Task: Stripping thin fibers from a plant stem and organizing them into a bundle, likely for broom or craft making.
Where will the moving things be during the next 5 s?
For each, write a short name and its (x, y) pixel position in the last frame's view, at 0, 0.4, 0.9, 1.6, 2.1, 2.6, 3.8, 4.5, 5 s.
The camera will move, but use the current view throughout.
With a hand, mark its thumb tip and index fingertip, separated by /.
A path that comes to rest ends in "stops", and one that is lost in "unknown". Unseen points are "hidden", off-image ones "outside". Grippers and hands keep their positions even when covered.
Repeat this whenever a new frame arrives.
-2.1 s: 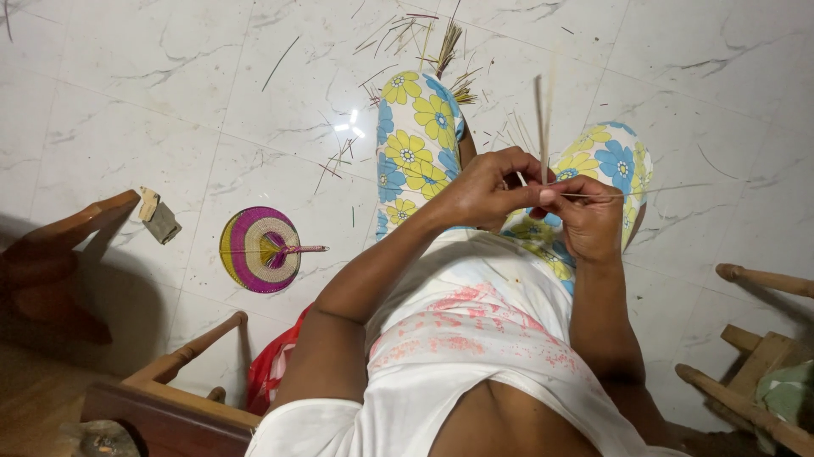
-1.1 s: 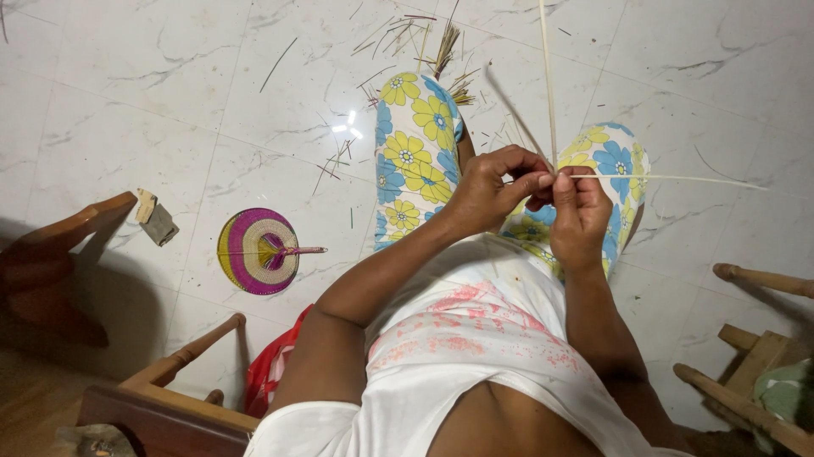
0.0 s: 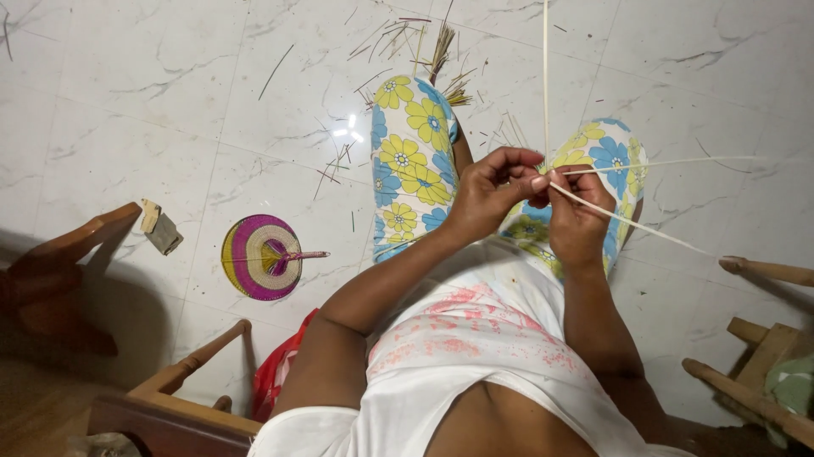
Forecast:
bunch of pale plant fiber strips: (548, 176) (543, 176) (554, 182) (553, 186) (554, 186) (558, 183) (535, 153) (551, 169) (547, 168)
left hand: (547, 186)/(542, 162) (540, 179)/(538, 172) (542, 183)/(542, 178) (552, 195)/(546, 197) (556, 195)/(552, 199) (554, 189)/(551, 195) (536, 152)/(536, 156) (547, 176)/(545, 179) (542, 170)/(541, 177)
right hand: (551, 171)/(545, 180) (550, 180)/(541, 190) (566, 172)/(557, 182) (575, 175)/(569, 183) (571, 175)/(568, 186) (580, 173)/(573, 182) (530, 180)/(532, 181) (562, 171)/(563, 172) (569, 177)/(556, 176)

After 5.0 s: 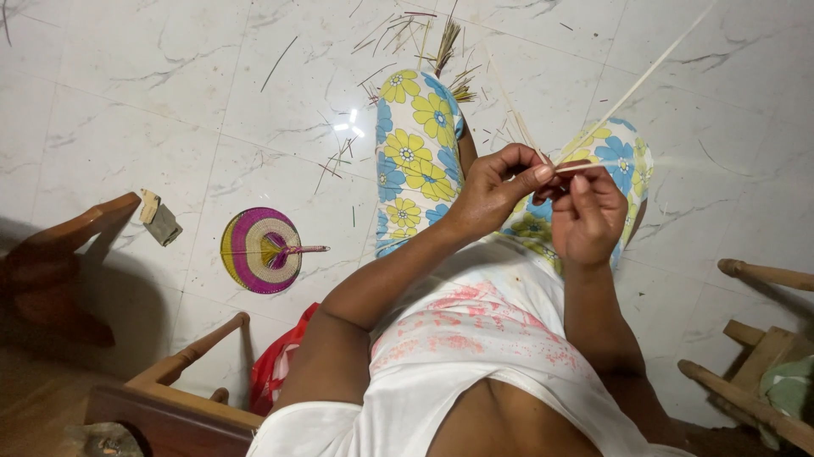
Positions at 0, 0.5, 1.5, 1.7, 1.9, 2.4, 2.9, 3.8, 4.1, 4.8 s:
bunch of pale plant fiber strips: (556, 166) (554, 172) (553, 170) (551, 173) (552, 173) (549, 169) (556, 175) (559, 171) (567, 170) (568, 177)
left hand: (552, 167)/(550, 175) (549, 171)/(545, 172) (544, 166)/(549, 162) (544, 168)/(550, 168) (542, 165)/(550, 168) (535, 156)/(541, 158) (543, 162)/(547, 161) (550, 165)/(556, 174) (559, 165)/(554, 185) (555, 176)/(561, 169)
right hand: (578, 176)/(565, 174) (568, 172)/(563, 174) (576, 166)/(565, 175) (563, 165)/(556, 175) (568, 166)/(560, 174) (548, 173)/(545, 177) (555, 178)/(558, 175) (555, 177)/(560, 179) (570, 173)/(564, 181) (576, 176)/(570, 181)

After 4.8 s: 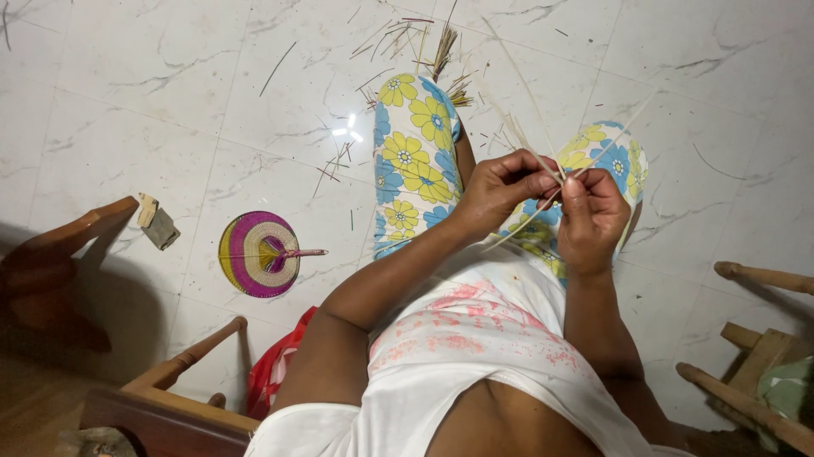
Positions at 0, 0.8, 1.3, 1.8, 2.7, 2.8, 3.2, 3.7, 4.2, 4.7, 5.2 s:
bunch of pale plant fiber strips: (563, 179) (566, 180) (572, 181) (571, 180) (544, 170) (544, 172) (551, 178) (549, 178) (544, 168) (557, 169) (557, 177)
left hand: (551, 177)/(557, 171) (559, 187)/(554, 183) (567, 192)/(562, 185) (563, 187)/(564, 186) (532, 175)/(529, 182) (533, 174)/(532, 180) (545, 179)/(542, 184) (539, 181)/(534, 185) (534, 173)/(528, 177) (558, 176)/(551, 178) (558, 179)/(556, 183)
right hand: (571, 178)/(566, 183) (578, 181)/(572, 189) (580, 178)/(574, 185) (585, 175)/(588, 173) (618, 315)/(687, 322) (606, 393)/(644, 426) (581, 450)/outside outside outside/(621, 455) (567, 175)/(569, 176) (573, 177)/(573, 179)

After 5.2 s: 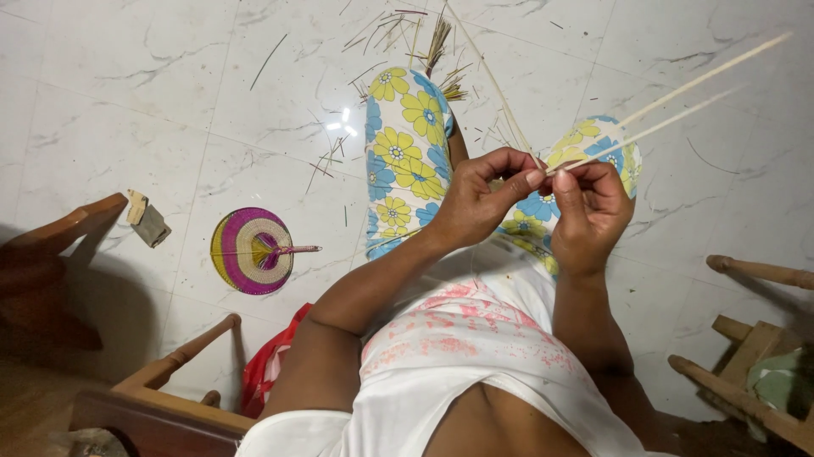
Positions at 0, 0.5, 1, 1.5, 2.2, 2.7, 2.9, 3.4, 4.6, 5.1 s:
bunch of pale plant fiber strips: (548, 171) (547, 172) (552, 172) (548, 174) (543, 174) (545, 174) (547, 170) (540, 185) (532, 187) (530, 198)
left hand: (549, 173)/(546, 177) (541, 172)/(540, 179) (548, 181)/(545, 178) (547, 179)/(541, 179) (534, 169)/(539, 178) (544, 180)/(539, 174) (536, 182)/(551, 155) (537, 189)/(539, 186) (527, 185)/(528, 185) (504, 154)/(506, 147)
right hand: (564, 171)/(564, 174) (555, 173)/(551, 171) (565, 172)/(561, 178) (560, 173)/(552, 180) (544, 184)/(543, 184) (557, 172)/(552, 177) (548, 177)/(545, 180) (528, 186)/(523, 192) (529, 197)/(529, 199) (535, 200)/(539, 204)

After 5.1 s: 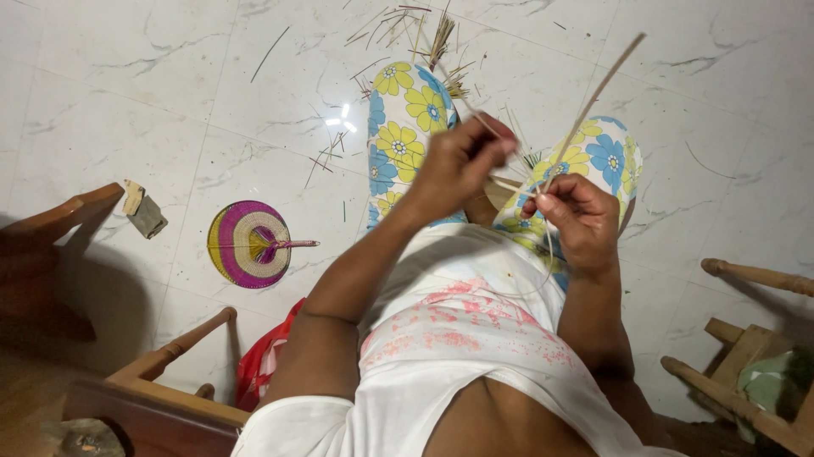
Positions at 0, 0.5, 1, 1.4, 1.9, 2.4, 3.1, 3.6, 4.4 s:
bunch of pale plant fiber strips: (535, 193) (553, 173) (546, 172) (545, 171) (529, 164) (509, 135) (544, 171) (540, 175) (548, 180)
left hand: (511, 147)/(513, 140) (539, 178)/(539, 169) (544, 176)/(544, 172) (544, 169)/(544, 160) (530, 148)/(535, 156) (503, 133)/(506, 140) (542, 170)/(541, 176) (536, 170)/(538, 177) (542, 179)/(535, 192)
right hand: (540, 195)/(543, 200) (550, 176)/(554, 181) (536, 178)/(542, 183) (538, 180)/(540, 178) (543, 176)/(561, 165) (637, 175)/(651, 167) (542, 184)/(549, 166) (537, 184)/(549, 175) (566, 177)/(553, 183)

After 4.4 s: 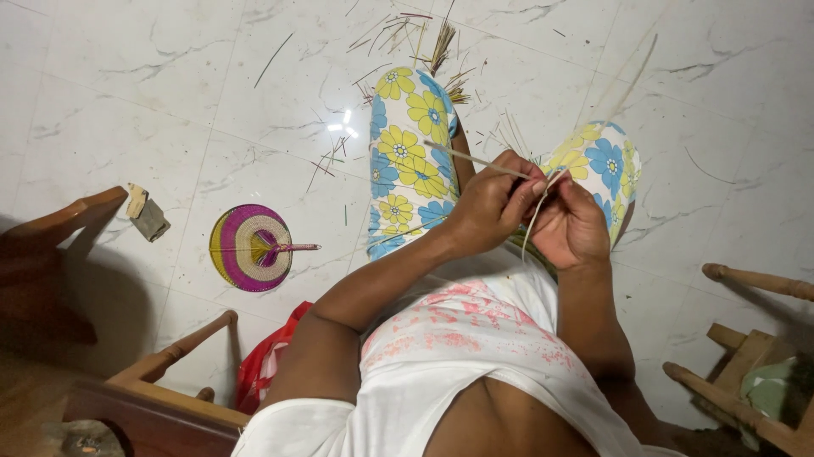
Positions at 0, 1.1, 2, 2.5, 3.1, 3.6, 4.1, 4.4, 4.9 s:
left hand: (541, 181)/(535, 194) (550, 171)/(521, 198) (546, 180)/(548, 173) (534, 182)/(549, 163) (535, 187)/(548, 184) (549, 176)/(546, 175) (516, 149)/(507, 141) (551, 188)/(551, 182) (548, 177)/(537, 183)
right hand: (566, 180)/(553, 185) (555, 180)/(552, 177) (551, 179)/(545, 187) (559, 177)/(552, 185) (556, 176)/(551, 183) (542, 192)/(540, 199) (556, 184)/(554, 191) (551, 185)/(547, 192) (545, 190)/(546, 191)

